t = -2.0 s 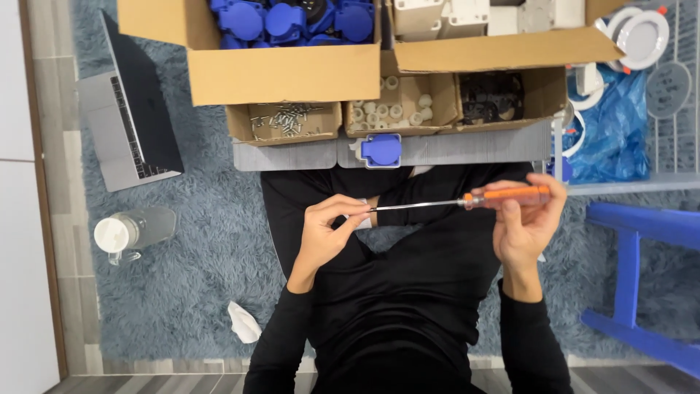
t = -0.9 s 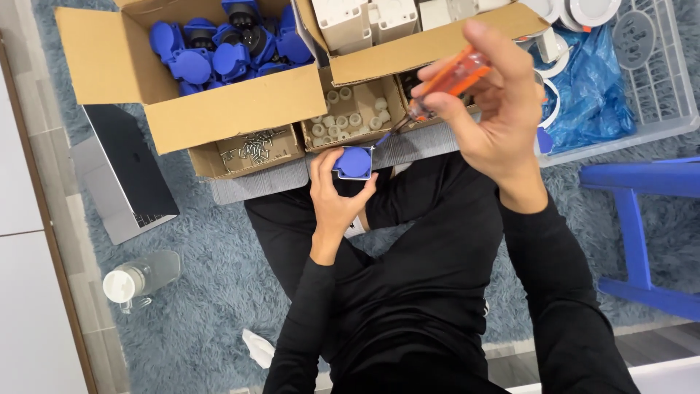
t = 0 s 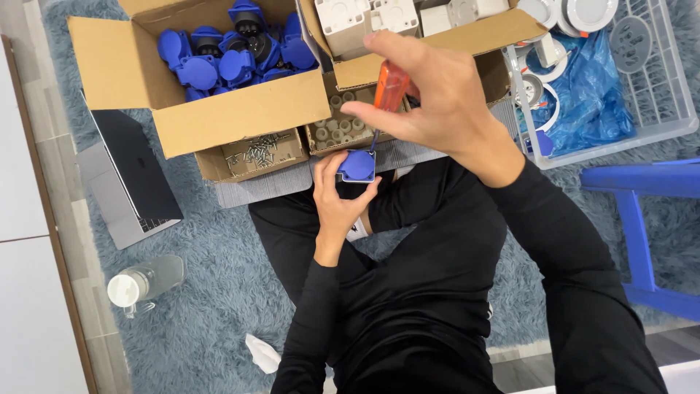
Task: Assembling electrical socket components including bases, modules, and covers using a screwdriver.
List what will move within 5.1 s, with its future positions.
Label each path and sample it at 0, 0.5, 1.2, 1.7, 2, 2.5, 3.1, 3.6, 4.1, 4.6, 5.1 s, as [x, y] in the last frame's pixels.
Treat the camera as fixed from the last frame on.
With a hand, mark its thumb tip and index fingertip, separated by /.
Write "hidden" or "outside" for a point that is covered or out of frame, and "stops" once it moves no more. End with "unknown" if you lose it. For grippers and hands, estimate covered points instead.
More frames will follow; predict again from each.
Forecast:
orange-handled screwdriver: [386, 101] [375, 106] [377, 102] [379, 96] [374, 96] [373, 95] [374, 92] [369, 102] [375, 108] [373, 109] [376, 120]
right hand: [343, 106]/[371, 49] [380, 110]/[346, 54] [389, 100]/[345, 54] [344, 106]/[361, 48] [366, 104]/[343, 48] [344, 103]/[345, 55] [378, 99]/[346, 37] [346, 103]/[336, 66] [379, 116]/[336, 68] [349, 106]/[345, 75] [387, 118]/[341, 88]

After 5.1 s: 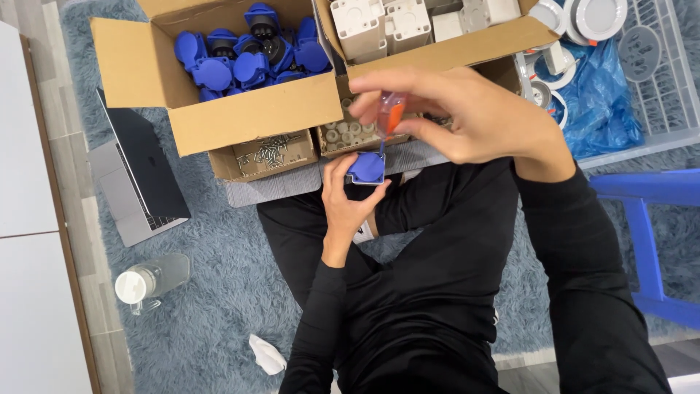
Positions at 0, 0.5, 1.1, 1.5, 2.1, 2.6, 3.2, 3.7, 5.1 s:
orange-handled screwdriver: [388, 120] [389, 119] [387, 112] [385, 111] [386, 118] [386, 121] [390, 123] [384, 120] [397, 132]
right hand: [399, 120]/[356, 89] [352, 134]/[363, 85] [365, 116]/[361, 80] [375, 121]/[353, 72] [358, 111]/[358, 87] [388, 129]/[358, 90] [344, 130]/[371, 85] [370, 133]/[358, 89] [387, 144]/[377, 87]

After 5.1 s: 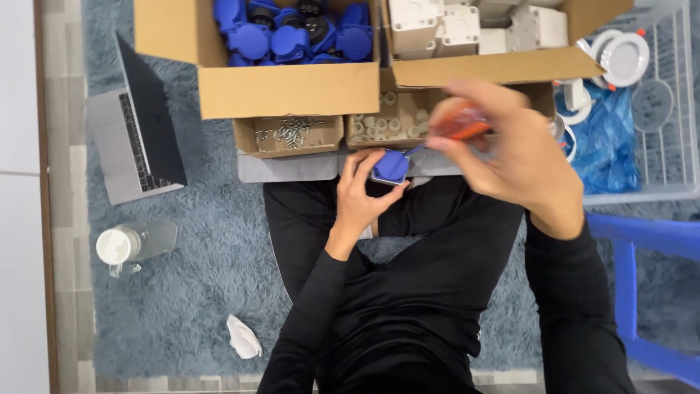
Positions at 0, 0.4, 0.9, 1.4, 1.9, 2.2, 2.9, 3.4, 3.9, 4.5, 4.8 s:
orange-handled screwdriver: [448, 131] [396, 139] [354, 128] [405, 150] [480, 186] [478, 202] [470, 215] [449, 222] [478, 138] [444, 111] [437, 107]
small metal screw: hidden hidden hidden [299, 128] [369, 176] [373, 198] [378, 225] [396, 260] hidden hidden hidden
left hand: [405, 179]/[381, 152] [408, 184]/[381, 151] [387, 183]/[381, 153] [391, 190]/[380, 165] [399, 183]/[370, 160] [377, 208]/[365, 189] [379, 230]/[373, 227] [400, 265]/[395, 260] [399, 193]/[386, 177] [399, 176]/[391, 163] [398, 176]/[390, 165]
right hand: [433, 142]/[440, 82] [413, 157]/[459, 127] [346, 136]/[360, 124] [418, 159]/[464, 153] [515, 189]/[541, 183] [514, 201]/[534, 191] [498, 214]/[524, 197] [452, 226]/[484, 170] [469, 131]/[529, 83] [435, 115]/[465, 60] [417, 113]/[442, 56]

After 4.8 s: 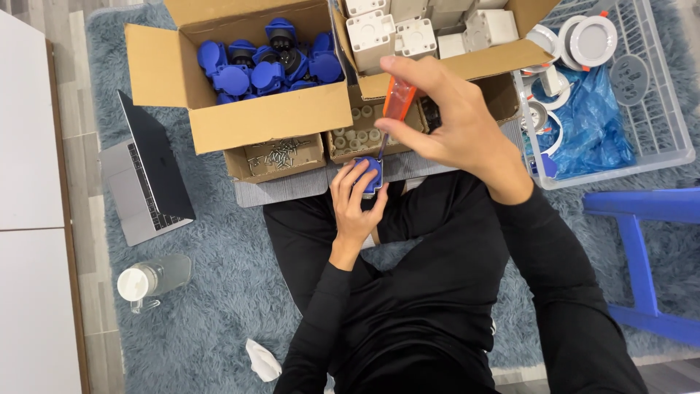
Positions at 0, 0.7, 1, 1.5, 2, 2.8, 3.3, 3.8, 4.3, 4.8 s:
right hand: [379, 119]/[387, 67] [393, 124]/[360, 79] [378, 132]/[362, 86] [355, 124]/[367, 81] [377, 128]/[363, 79] [386, 126]/[358, 79] [348, 116]/[368, 77] [379, 134]/[358, 83] [346, 128]/[365, 77] [374, 132]/[360, 95]

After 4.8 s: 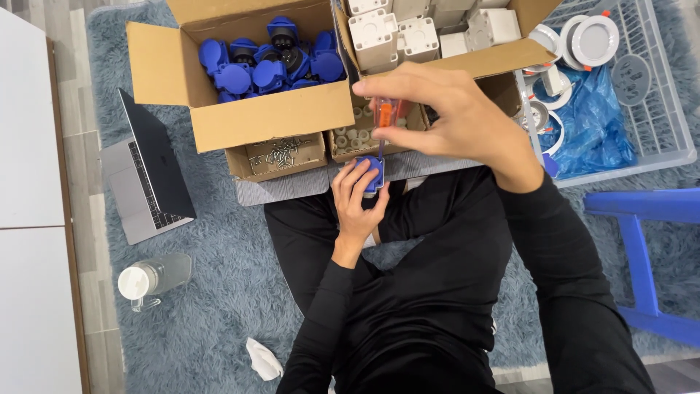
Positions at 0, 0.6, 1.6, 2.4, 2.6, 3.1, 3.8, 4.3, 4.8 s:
orange-handled screwdriver: [385, 118] [394, 124] [390, 121] [391, 123] [398, 118] [362, 138] [335, 141] [391, 147] [404, 150]
left hand: [385, 180]/[376, 170] [385, 180]/[376, 170] [386, 181]/[376, 172] [386, 180]/[376, 171] [386, 178]/[375, 171] [391, 182]/[375, 169] [380, 192]/[368, 165] [385, 182]/[355, 170] [359, 191]/[324, 179]
right hand: [375, 131]/[360, 94] [400, 127]/[362, 94] [391, 133]/[374, 93] [368, 135]/[397, 102] [376, 125]/[404, 91] [388, 140]/[420, 115] [335, 145]/[350, 126] [422, 146]/[461, 130] [428, 149]/[461, 139]

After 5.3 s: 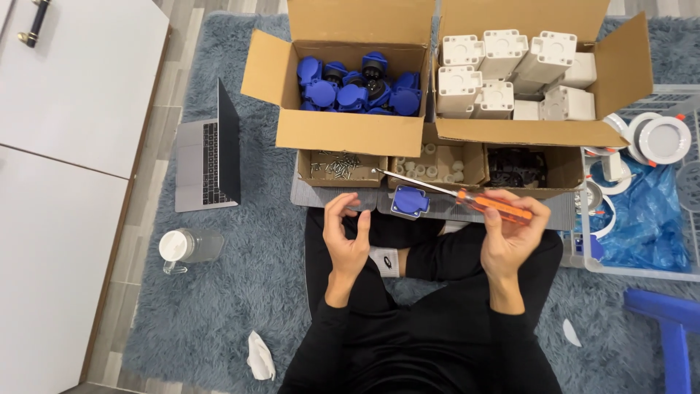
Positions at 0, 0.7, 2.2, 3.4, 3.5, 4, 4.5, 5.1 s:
orange-handled screwdriver: [464, 197] [474, 252] [492, 259] [461, 152] [456, 150] [442, 147] [447, 149] [446, 156]
small metal screw: [374, 171] [384, 234] [404, 262] hidden hidden hidden hidden hidden
left hand: [366, 210]/[353, 195] [381, 238]/[383, 227] [400, 264]/[404, 261] [428, 211]/[407, 191] stops
right hand: [493, 203]/[519, 204] [506, 259]/[520, 253] [517, 264]/[555, 235] [458, 152]/[477, 115] [459, 154]/[473, 110] [426, 136]/[435, 104] [428, 154]/[432, 114] [450, 161]/[431, 113]

